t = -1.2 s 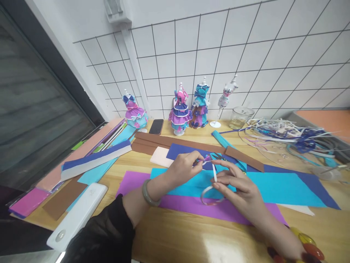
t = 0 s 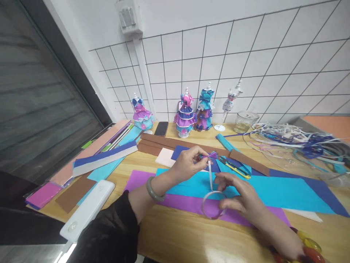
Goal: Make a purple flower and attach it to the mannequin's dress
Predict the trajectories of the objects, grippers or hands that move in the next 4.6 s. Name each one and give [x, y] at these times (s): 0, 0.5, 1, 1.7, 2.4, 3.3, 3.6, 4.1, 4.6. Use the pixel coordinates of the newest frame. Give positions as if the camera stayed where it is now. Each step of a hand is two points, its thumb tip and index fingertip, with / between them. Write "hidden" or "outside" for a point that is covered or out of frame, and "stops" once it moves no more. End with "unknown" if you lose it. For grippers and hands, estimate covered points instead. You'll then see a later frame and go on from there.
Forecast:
purple pleated paper flower: [212, 156] [222, 169] [223, 170] [221, 168] [221, 169] [220, 177] [223, 179] hidden hidden
curled white ribbon: [211, 192] [219, 199] [214, 195] [213, 194] [211, 195] [222, 196] [219, 192] [228, 191] [230, 191]
left hand: [208, 160]/[207, 158] [216, 172]/[218, 171] [217, 173]/[218, 172] [215, 170]/[217, 170] [215, 171]/[217, 170] [216, 178]/[218, 179] [218, 181]/[219, 181] [221, 183]/[219, 180] [220, 182]/[221, 182]
right hand: [218, 201]/[215, 178] [226, 184]/[217, 180] [225, 184]/[217, 180] [224, 181]/[217, 178] [220, 184]/[212, 182] [228, 180]/[225, 185] [228, 180]/[229, 182] [228, 175]/[231, 174] [227, 175]/[232, 176]

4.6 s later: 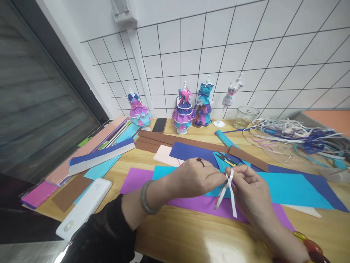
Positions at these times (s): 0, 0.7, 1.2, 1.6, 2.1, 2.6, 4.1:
purple pleated paper flower: hidden hidden hidden hidden hidden [208, 196] [215, 170]
curled white ribbon: [229, 188] [226, 194] [226, 193] [227, 197] [224, 200] [216, 198] [214, 191]
left hand: [219, 180]/[220, 179] [221, 183]/[226, 180] [220, 181]/[220, 183] [218, 183]/[219, 184] [210, 177]/[206, 180] [197, 187]/[202, 193] [215, 169]/[212, 170]
right hand: [226, 172]/[231, 173] [224, 173]/[230, 176] [221, 174]/[226, 178] [223, 172]/[223, 175] [216, 176]/[210, 171] [219, 182]/[205, 171] [217, 178]/[213, 173]

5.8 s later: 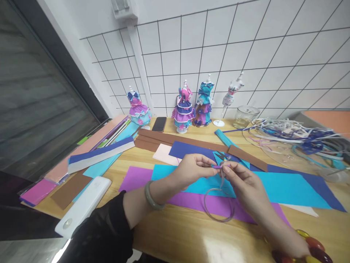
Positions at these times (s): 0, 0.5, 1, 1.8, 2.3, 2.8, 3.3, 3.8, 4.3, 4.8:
purple pleated paper flower: [217, 167] [214, 168] [217, 168] [212, 169] [213, 166] [216, 168] [209, 157] [209, 155] [217, 162] [218, 167]
curled white ribbon: [219, 190] [221, 190] [221, 189] [218, 189] [215, 189] [216, 190] [214, 184] [212, 184] [215, 183] [217, 183]
black-handled scissors: [227, 156] [227, 156] [227, 156] [227, 156] [227, 156] [227, 156] [229, 158] [237, 154] [255, 165] [239, 168]
yellow and black utility knife: [235, 165] [235, 165] [235, 165] [235, 165] [235, 165] [235, 165] [245, 167] [254, 169] [264, 171] [244, 172]
left hand: [222, 173]/[216, 166] [219, 171]/[218, 166] [220, 169]/[213, 165] [216, 164]/[211, 168] [213, 161]/[210, 157] [213, 169]/[217, 169] [207, 159]/[209, 159] [206, 157]/[207, 156] [211, 162]/[215, 161] [216, 169]/[217, 168]
right hand: [224, 168]/[222, 170] [220, 168]/[218, 171] [221, 168]/[221, 165] [218, 172]/[214, 167] [218, 171]/[215, 169] [217, 170]/[218, 166] [231, 164]/[226, 159] [241, 159]/[235, 158] [238, 176]/[235, 175] [221, 172]/[218, 171]

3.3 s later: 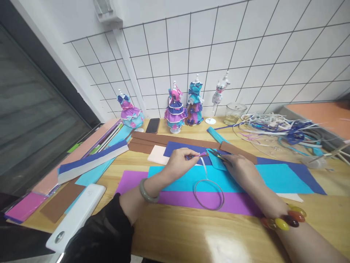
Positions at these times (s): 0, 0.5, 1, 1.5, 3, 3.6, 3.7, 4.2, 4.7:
purple pleated paper flower: [202, 155] [201, 153] [209, 159] [211, 164] [205, 165] [208, 172] [208, 172] [208, 171] [202, 158]
black-handled scissors: [220, 155] [227, 150] [241, 159] [227, 164] [214, 171] [212, 173] [213, 174] [212, 174] [216, 172]
yellow and black utility knife: [231, 162] [240, 163] [248, 165] [231, 168] hidden hidden hidden hidden hidden
left hand: [200, 157]/[202, 157] [199, 155]/[200, 154] [203, 160]/[207, 159] [209, 167]/[209, 165] [207, 172]/[203, 165] [210, 179]/[206, 173] [210, 180]/[207, 173] [209, 180]/[205, 171] [204, 168]/[201, 159]
right hand: [224, 160]/[218, 156] [232, 154]/[226, 154] [229, 171]/[227, 170] [214, 168]/[211, 168] [218, 175]/[224, 183] [216, 177]/[225, 187] [216, 178]/[226, 187] [215, 178]/[222, 187] [214, 183]/[217, 179]

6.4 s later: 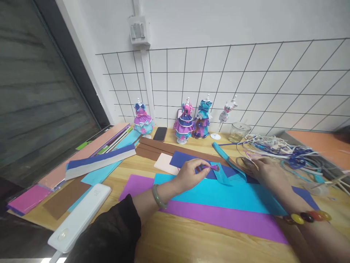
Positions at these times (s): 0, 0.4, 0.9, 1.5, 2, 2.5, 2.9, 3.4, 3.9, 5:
purple pleated paper flower: [213, 167] [217, 178] [218, 183] [218, 185] [212, 186] [218, 179] [218, 179] [219, 178] [218, 176] [216, 178]
left hand: [210, 169]/[212, 169] [218, 179]/[218, 182] [218, 184]/[217, 190] [217, 185]/[216, 191] [210, 168]/[216, 193] [220, 180]/[217, 180] [218, 181]/[220, 182] [222, 184]/[218, 169] [216, 176]/[213, 174] [219, 182]/[215, 181]
right hand: [246, 165]/[246, 168] [222, 185]/[212, 176] [223, 188]/[215, 186] [222, 189]/[215, 188] [220, 188]/[215, 189] [220, 184]/[217, 180] [222, 188]/[215, 171] [226, 180]/[224, 178] [225, 178]/[222, 169] [221, 179]/[217, 175]

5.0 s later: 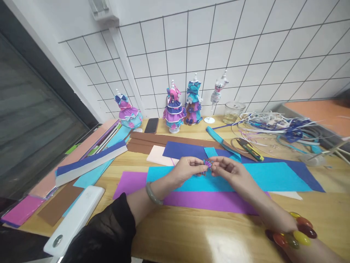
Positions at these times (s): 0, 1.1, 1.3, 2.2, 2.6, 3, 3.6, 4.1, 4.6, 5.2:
purple pleated paper flower: [208, 165] [209, 166] [210, 169] [213, 188] [210, 170] [212, 175] [212, 174] [210, 169] [210, 170] [208, 165]
left hand: [211, 169]/[208, 168] [209, 168]/[208, 166] [212, 172]/[210, 171] [216, 190]/[212, 189] [214, 174]/[210, 174] [216, 180]/[213, 179] [216, 178]/[211, 178] [213, 172]/[208, 174] [215, 174]/[210, 174] [211, 170]/[211, 167]
right hand: [212, 165]/[209, 161] [213, 166]/[210, 158] [213, 165]/[210, 159] [209, 176]/[203, 166] [216, 162]/[210, 156] [211, 168]/[207, 159] [212, 167]/[207, 155] [215, 161]/[209, 155] [216, 161]/[211, 154] [214, 164]/[212, 154]

